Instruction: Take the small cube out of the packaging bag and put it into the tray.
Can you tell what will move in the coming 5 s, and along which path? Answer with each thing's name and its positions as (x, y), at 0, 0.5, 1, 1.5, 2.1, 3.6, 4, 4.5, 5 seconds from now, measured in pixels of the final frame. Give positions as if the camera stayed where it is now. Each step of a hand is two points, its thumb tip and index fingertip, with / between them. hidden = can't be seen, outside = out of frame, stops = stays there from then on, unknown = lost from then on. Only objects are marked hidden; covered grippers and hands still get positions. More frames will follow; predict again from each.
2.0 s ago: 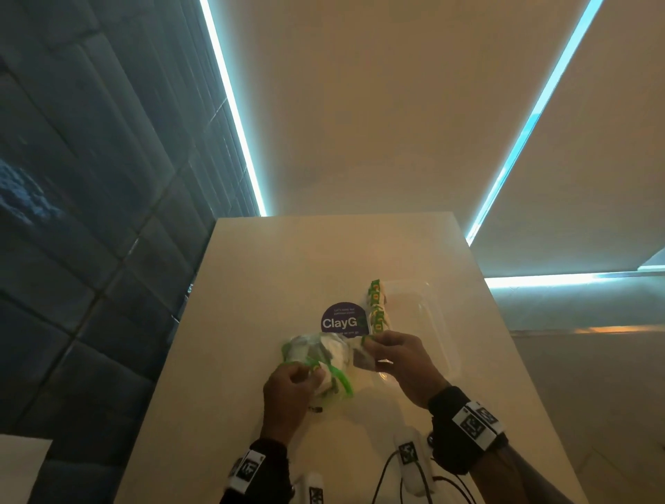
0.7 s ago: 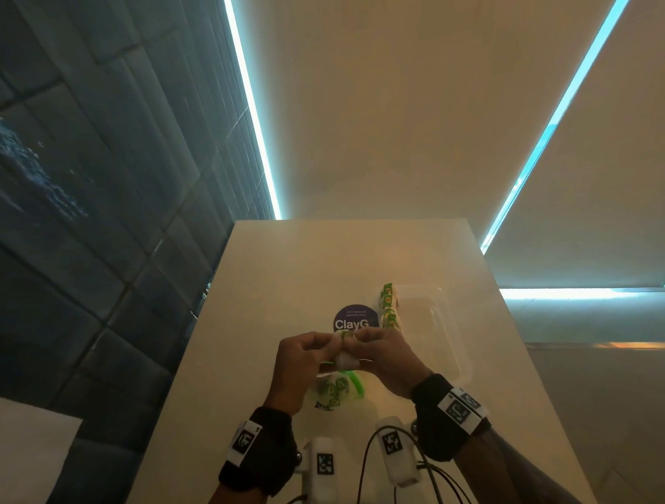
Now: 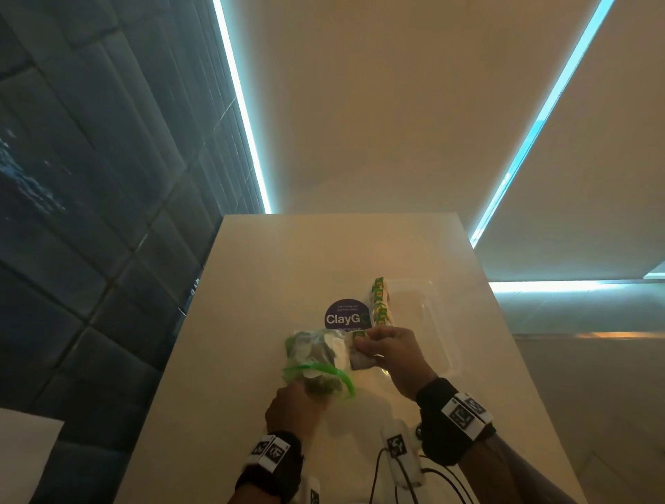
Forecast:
small white packets with green tags: (361, 351) (365, 351) (370, 349) (349, 357) (337, 361) (337, 361) (336, 352) (342, 341) (411, 322)
left hand: (336, 393)/(317, 392) (339, 388)/(318, 381) (328, 385)/(322, 385) (318, 358)/(311, 347) (317, 343)/(319, 338) (331, 355)/(330, 344) (329, 336)/(327, 325) (335, 330)/(339, 333) (323, 360)/(327, 356)
right hand: (357, 345)/(357, 345) (362, 345)/(362, 346) (367, 341)/(366, 342) (342, 351)/(344, 352) (331, 358)/(333, 357) (339, 362)/(334, 360) (341, 346)/(336, 348) (347, 334)/(341, 337) (415, 318)/(416, 317)

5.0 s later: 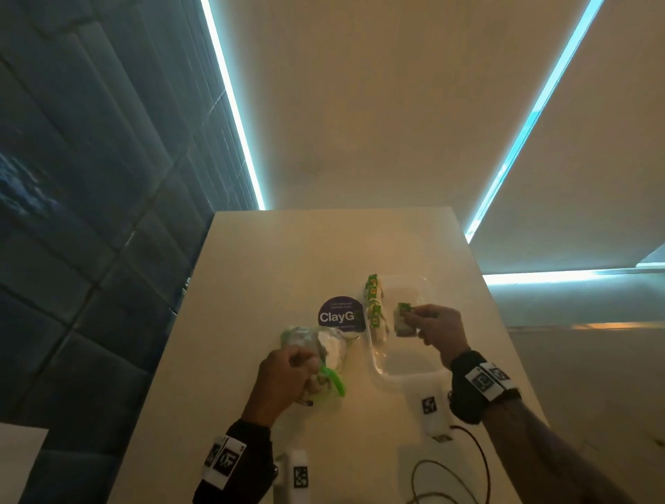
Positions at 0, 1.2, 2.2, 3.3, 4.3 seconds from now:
clear zip bag with green seal: (316, 355) (316, 355) (306, 353) (279, 387) (279, 387)
small white packets with green tags: (404, 320) (376, 327) stops
small white packets with green tags: hidden hidden hidden (311, 389) (317, 375)
left hand: (315, 360)/(318, 356) (309, 383)/(307, 397) (308, 386)/(304, 370) (312, 381)/(307, 383) (314, 370)/(319, 370)
right hand: (408, 316)/(409, 315) (372, 333)/(377, 323) (339, 346)/(354, 336) (315, 371)/(316, 371) (337, 338)/(336, 327)

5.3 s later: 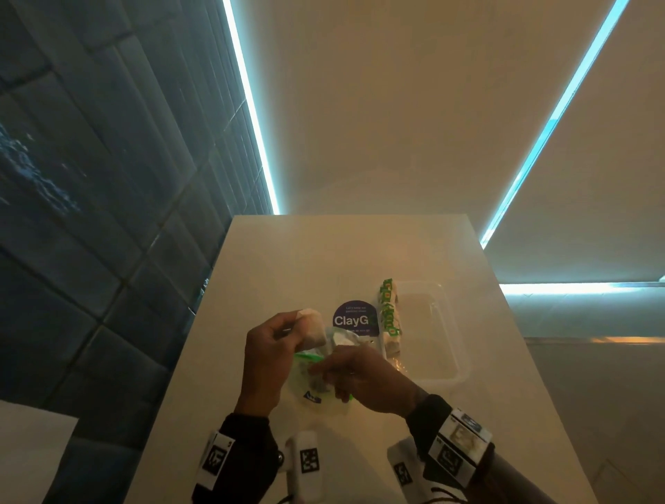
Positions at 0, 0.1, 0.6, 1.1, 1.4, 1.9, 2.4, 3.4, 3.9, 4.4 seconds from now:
clear zip bag with green seal: (325, 369) (325, 369) (325, 369) (325, 369) (325, 369) (326, 357) (332, 352) (327, 350) (327, 350) (330, 358)
small white packets with green tags: (310, 328) (309, 329) (330, 353) (339, 352) (342, 353) (362, 361) (373, 366) (355, 371) (350, 363) (366, 356)
left hand: (304, 319)/(306, 310) (305, 320)/(307, 311) (330, 340)/(332, 335) (337, 349)/(335, 338) (339, 347)/(322, 324) (323, 380)/(329, 383) (346, 379)/(338, 379) (345, 358)/(347, 365) (342, 355)/(340, 352) (323, 375)/(328, 382)
right hand: (331, 371)/(314, 368) (333, 371)/(315, 365) (329, 336)/(330, 330) (338, 335)/(339, 332) (341, 336)/(340, 343) (362, 351)/(364, 357) (368, 355)/(370, 360) (351, 364)/(356, 361) (353, 356)/(349, 360) (368, 350)/(363, 354)

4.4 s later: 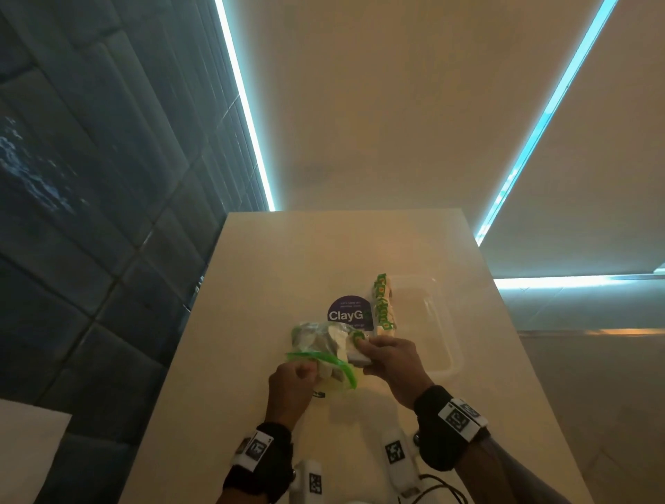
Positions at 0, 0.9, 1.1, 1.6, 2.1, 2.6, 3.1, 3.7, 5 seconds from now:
small white packets with green tags: (359, 349) (367, 348) (359, 352) (344, 359) (341, 356) (343, 348) (349, 344) (375, 338) (389, 341)
left hand: (317, 369)/(321, 376) (325, 366)/(321, 374) (323, 369)/(318, 367) (335, 349)/(334, 335) (338, 350)/(336, 338) (335, 336)/(329, 323) (339, 334)/(340, 329) (360, 354)/(350, 334) (314, 383)/(316, 376)
right hand: (360, 344)/(356, 347) (369, 343)/(366, 349) (358, 346)/(358, 351) (343, 355)/(345, 355) (344, 356)/(340, 356) (347, 343)/(340, 342) (353, 338)/(349, 332) (381, 336)/(378, 339) (382, 346)/(395, 349)

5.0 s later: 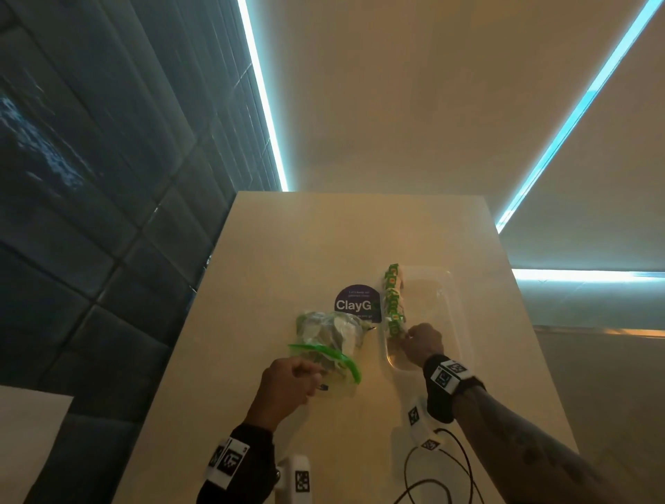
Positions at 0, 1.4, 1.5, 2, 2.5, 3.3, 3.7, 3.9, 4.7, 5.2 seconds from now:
small white packets with green tags: hidden hidden hidden hidden (347, 373) (352, 376) (362, 365) (367, 369) (360, 372) (356, 372)
left hand: (317, 378)/(319, 371) (334, 366)/(331, 369) (333, 370)/(335, 370) (342, 366)/(344, 359) (338, 367)/(338, 362) (354, 379)/(359, 377) (333, 369)/(342, 357) (340, 360)/(333, 357) (333, 367)/(340, 362) (337, 361)/(339, 354)
right hand: (390, 340)/(404, 344) (354, 358)/(355, 361) (346, 373)/(344, 373) (351, 372)/(349, 373) (348, 372)/(348, 373) (351, 366)/(353, 371) (364, 354)/(363, 361) (369, 358)/(368, 365) (362, 361)/(362, 368) (353, 360)/(356, 364)

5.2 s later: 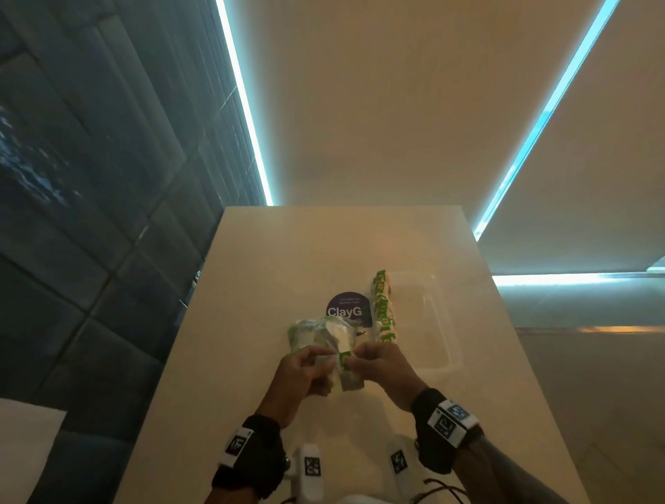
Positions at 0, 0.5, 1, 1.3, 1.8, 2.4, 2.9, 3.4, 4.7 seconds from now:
left hand: (332, 362)/(333, 355) (334, 359)/(336, 351) (334, 362)/(338, 352) (341, 365)/(340, 356) (322, 371)/(328, 375) (329, 378)/(329, 350) (331, 365)/(331, 372) (335, 383)/(320, 374) (333, 356)/(337, 347)

